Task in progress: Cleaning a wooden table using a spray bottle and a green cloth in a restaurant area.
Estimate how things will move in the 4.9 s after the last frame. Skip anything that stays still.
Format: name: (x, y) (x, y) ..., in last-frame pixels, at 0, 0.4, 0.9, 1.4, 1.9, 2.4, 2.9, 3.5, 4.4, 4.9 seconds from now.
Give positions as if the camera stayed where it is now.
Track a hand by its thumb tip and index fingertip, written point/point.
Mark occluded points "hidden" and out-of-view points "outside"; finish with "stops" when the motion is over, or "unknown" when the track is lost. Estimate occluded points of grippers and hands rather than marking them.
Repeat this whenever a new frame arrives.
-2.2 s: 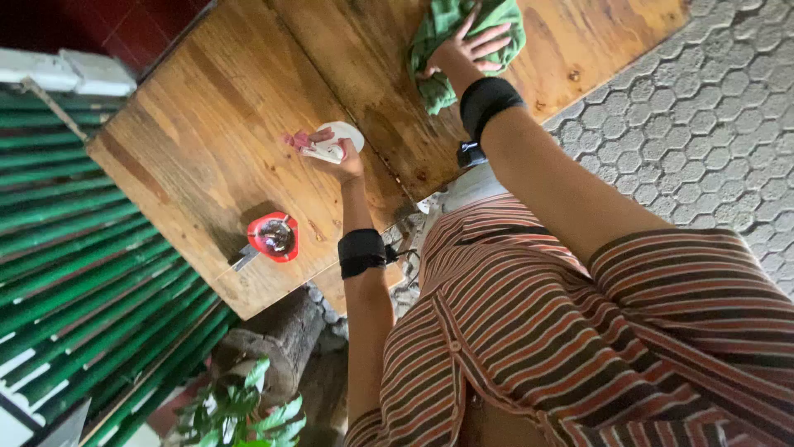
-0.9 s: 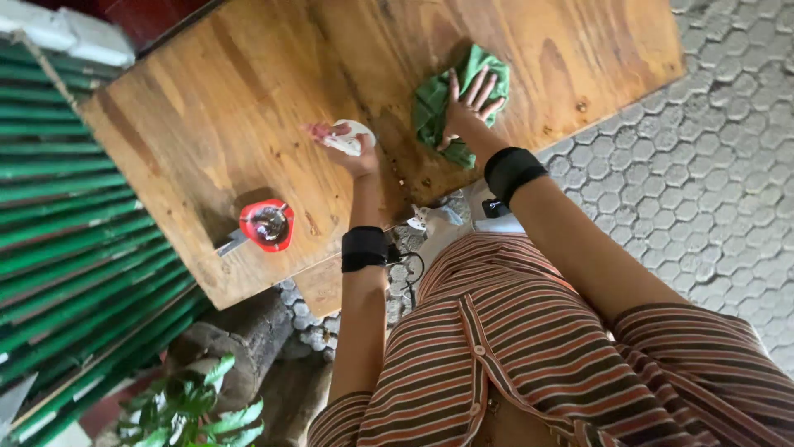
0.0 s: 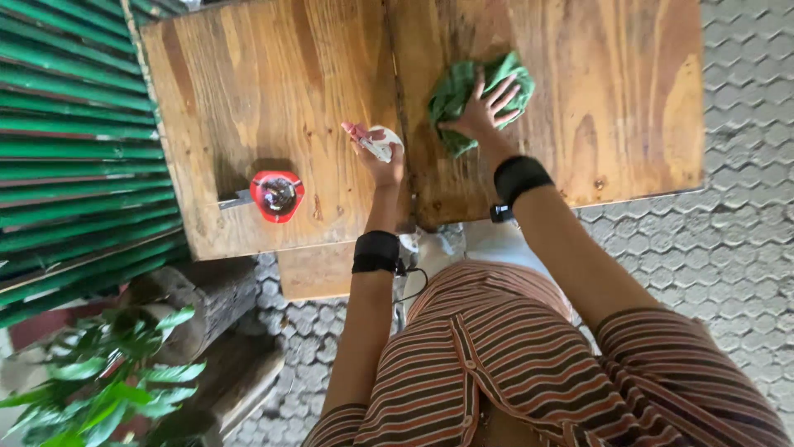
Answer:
green cloth: (479, 102) (489, 139) (487, 132) (464, 117) (471, 146) (544, 159) (593, 147) (609, 101) (676, 125) (626, 128)
white spray bottle with pink nozzle: (376, 143) (390, 130) (390, 142) (392, 189) (377, 153) (425, 97) (460, 121) (563, 152) (524, 129) (522, 135)
left hand: (397, 141)/(353, 125) (409, 130)/(361, 113) (407, 140)/(373, 122) (411, 183)/(368, 175) (350, 142)/(357, 134) (448, 99)/(418, 76) (480, 128)/(443, 92) (579, 153)/(560, 131) (545, 130)/(504, 103) (537, 139)/(520, 108)
right hand: (437, 125)/(488, 70) (469, 170)/(484, 117) (471, 172)/(474, 106) (441, 156)/(446, 90) (454, 173)/(459, 122) (525, 188)/(544, 139) (556, 176)/(598, 104) (575, 141)/(602, 57) (665, 151)/(669, 108) (583, 140)/(648, 87)

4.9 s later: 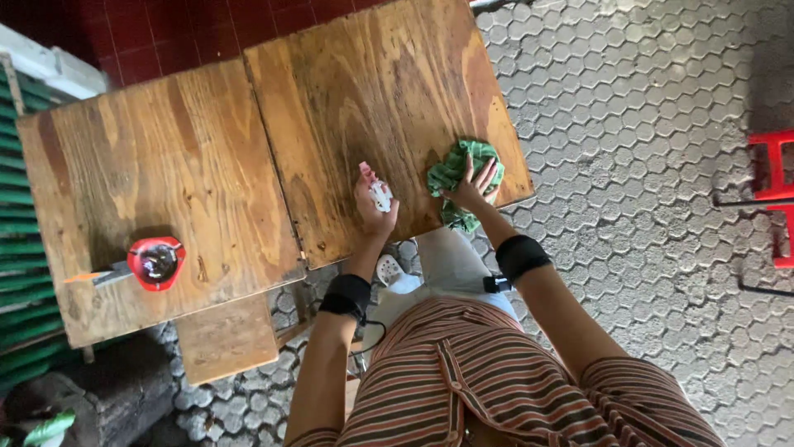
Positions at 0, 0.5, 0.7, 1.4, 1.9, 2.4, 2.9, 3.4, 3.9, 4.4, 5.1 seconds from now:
green cloth: (465, 181) (438, 142) (433, 124) (432, 115) (439, 150) (435, 163) (419, 126) (421, 126) (433, 162) (432, 168) (421, 169)
white spray bottle with pink nozzle: (377, 191) (379, 173) (381, 178) (373, 141) (360, 119) (356, 148) (358, 194) (359, 202) (347, 169) (335, 171) (320, 173)
left hand: (392, 194)/(369, 170) (392, 181)/(367, 150) (397, 183)/(378, 156) (391, 148)/(361, 115) (380, 128)/(351, 99) (372, 155)/(347, 129) (371, 197)/(347, 178) (338, 197)/(340, 189) (366, 174)/(341, 152) (351, 176)/(323, 149) (335, 179)/(302, 148)
right hand: (437, 193)/(472, 150) (409, 156)/(446, 103) (403, 138)/(438, 82) (414, 133)/(424, 88) (421, 172)/(431, 129) (410, 178)/(429, 130) (390, 142)/(415, 87) (399, 144)/(412, 100) (410, 173)/(428, 135) (409, 177)/(433, 143) (391, 161)/(428, 136)

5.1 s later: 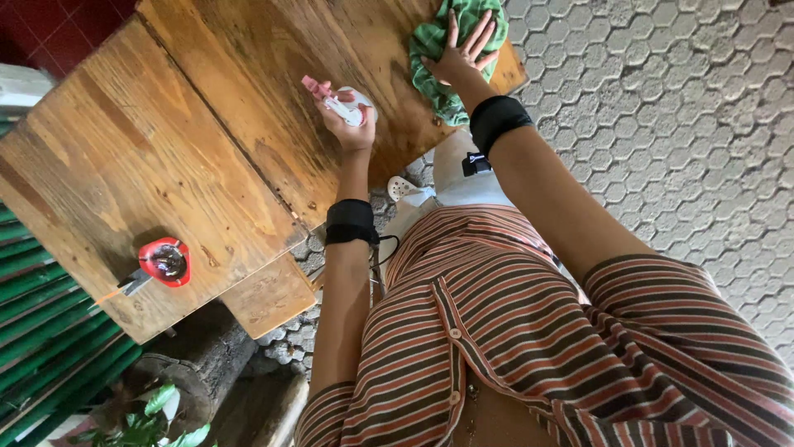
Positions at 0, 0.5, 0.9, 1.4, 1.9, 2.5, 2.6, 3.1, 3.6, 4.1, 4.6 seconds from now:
green cloth: (457, 55) (437, 15) (429, 2) (439, 12) (455, 51) (450, 85) (451, 87) (429, 43) outside outside (407, 39)
white spray bottle with pink nozzle: (344, 106) (338, 105) (331, 98) (331, 98) (330, 104) (332, 132) (333, 136) (331, 134) (336, 135) (327, 134) (312, 131)
left hand: (363, 106)/(313, 83) (355, 99)/(293, 92) (348, 93)/(298, 83) (348, 95)/(286, 89) (347, 103)/(301, 88) (351, 129)/(295, 115) (351, 133)/(296, 121) (348, 128)/(290, 128) (347, 125)/(311, 127) (341, 125)/(297, 131) (332, 124)/(280, 123)
right hand: (417, 59)/(453, 5) (397, 20)/outside (393, 5)/outside (414, 35)/outside (426, 68)/(443, 16) (440, 140)/(426, 62) (438, 141)/(427, 62) (403, 98)/(410, 5) (349, 17)/outside (359, 18)/outside (393, 81)/(382, 28)

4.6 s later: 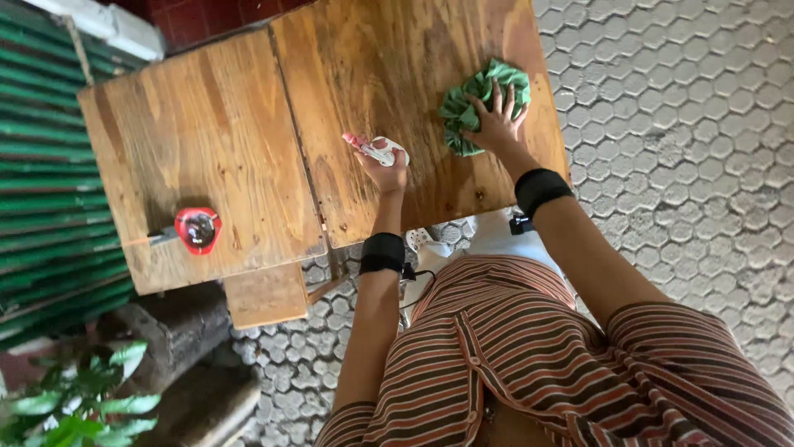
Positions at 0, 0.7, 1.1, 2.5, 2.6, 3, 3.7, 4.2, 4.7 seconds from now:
green cloth: (484, 107) (471, 144) (464, 137) (443, 81) (442, 90) (438, 121) (435, 134) (430, 102) (433, 100)
white spray bottle with pink nozzle: (380, 150) (366, 143) (365, 151) (352, 157) (349, 153) (337, 139) (328, 136) (330, 145) (334, 150)
left hand: (399, 151)/(356, 135) (384, 146)/(350, 123) (382, 153)/(343, 127) (365, 155)/(338, 145) (363, 151)/(325, 138) (353, 139)/(302, 124) (343, 138)/(294, 112) (349, 145)/(308, 125) (350, 146)/(299, 132)
right hand: (460, 135)/(467, 92) (443, 171)/(455, 130) (434, 161)/(449, 116) (418, 108)/(425, 63) (419, 117)/(427, 73) (413, 145)/(424, 104) (405, 155)/(419, 113) (400, 127)/(415, 80) (403, 127)/(417, 79)

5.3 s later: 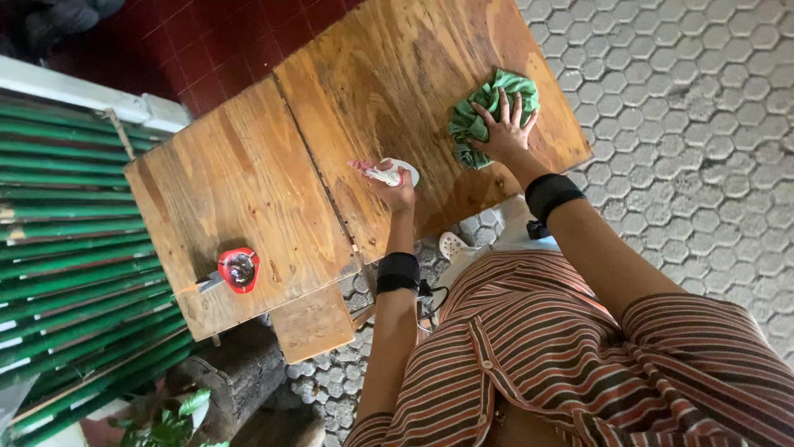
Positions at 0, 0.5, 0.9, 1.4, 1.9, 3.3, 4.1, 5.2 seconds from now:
green cloth: (493, 118) (494, 133) (492, 136) (494, 119) (497, 111) (495, 145) (490, 111) (491, 141)
white spray bottle with pink nozzle: (390, 173) (383, 172) (383, 172) (383, 180) (385, 182) (383, 165) (413, 175) (400, 175)
left hand: (401, 170)/(352, 162) (396, 169)/(350, 156) (397, 170)/(355, 155) (397, 174)/(352, 168) (397, 175)/(347, 175) (397, 162)/(354, 150) (429, 171)/(391, 162) (415, 169)/(372, 161)
right hand: (466, 146)/(473, 102) (468, 157)/(476, 115) (465, 159)/(475, 116) (467, 149)/(475, 102) (472, 142)/(476, 95) (472, 171)/(475, 130) (473, 142)/(466, 102) (475, 170)/(470, 133)

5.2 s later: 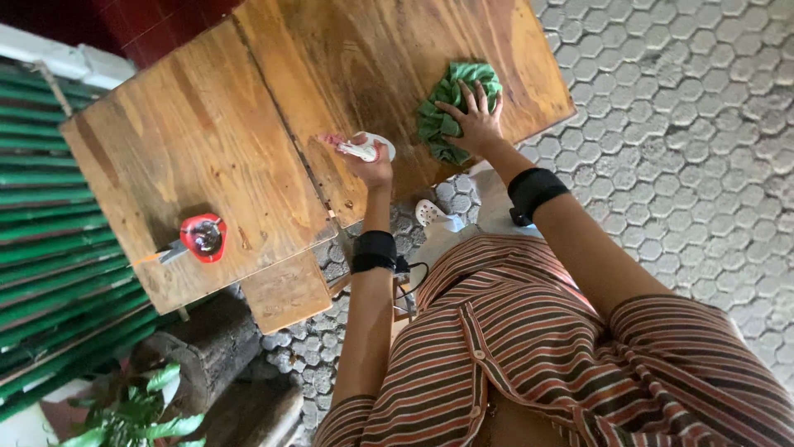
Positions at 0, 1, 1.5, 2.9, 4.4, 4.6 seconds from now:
green cloth: (458, 110) (447, 115) (448, 98) (456, 111) (446, 75) (450, 90)
white spray bottle with pink nozzle: (363, 148) (348, 158) (356, 175) (362, 145) (360, 134) (360, 125)
left hand: (379, 141)/(332, 134) (359, 151)/(333, 143) (366, 169)/(330, 165) (374, 144)/(324, 141) (376, 128)/(333, 123) (375, 120)/(330, 110)
right hand: (442, 141)/(436, 101) (432, 146)/(424, 106) (436, 129)/(423, 89) (442, 126)/(443, 83) (423, 108)/(425, 51) (427, 122)/(431, 69)

